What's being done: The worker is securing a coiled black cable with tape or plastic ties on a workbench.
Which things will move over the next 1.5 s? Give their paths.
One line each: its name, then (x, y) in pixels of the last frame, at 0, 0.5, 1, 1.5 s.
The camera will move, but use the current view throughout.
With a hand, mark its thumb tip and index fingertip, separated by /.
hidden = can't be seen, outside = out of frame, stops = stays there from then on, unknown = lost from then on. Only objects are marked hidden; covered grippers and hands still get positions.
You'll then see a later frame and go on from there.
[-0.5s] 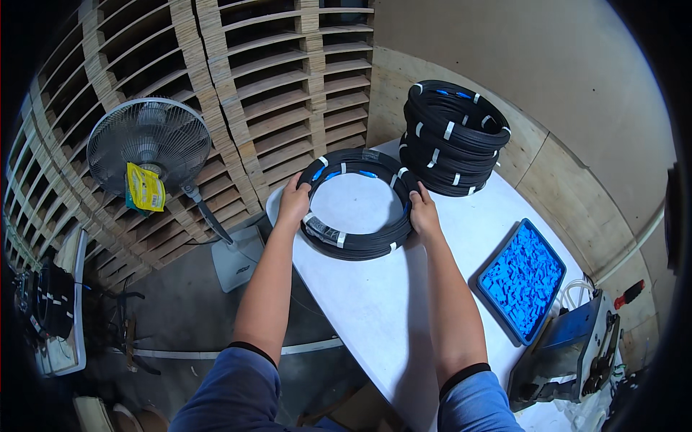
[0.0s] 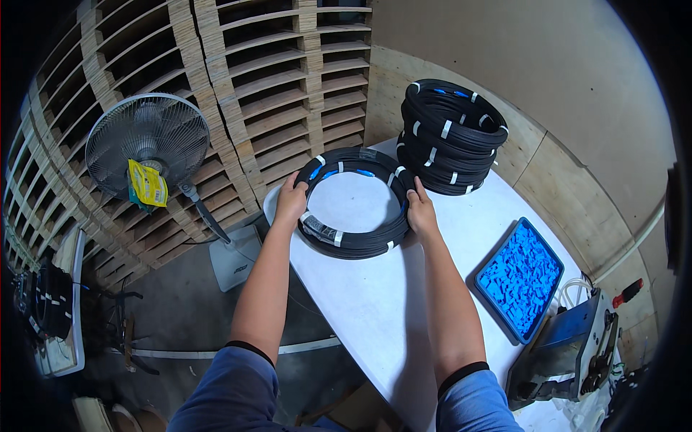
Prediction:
right hand: (411, 191)/(415, 181) (404, 195)/(402, 169) (406, 202)/(399, 176) (404, 190)/(414, 169)

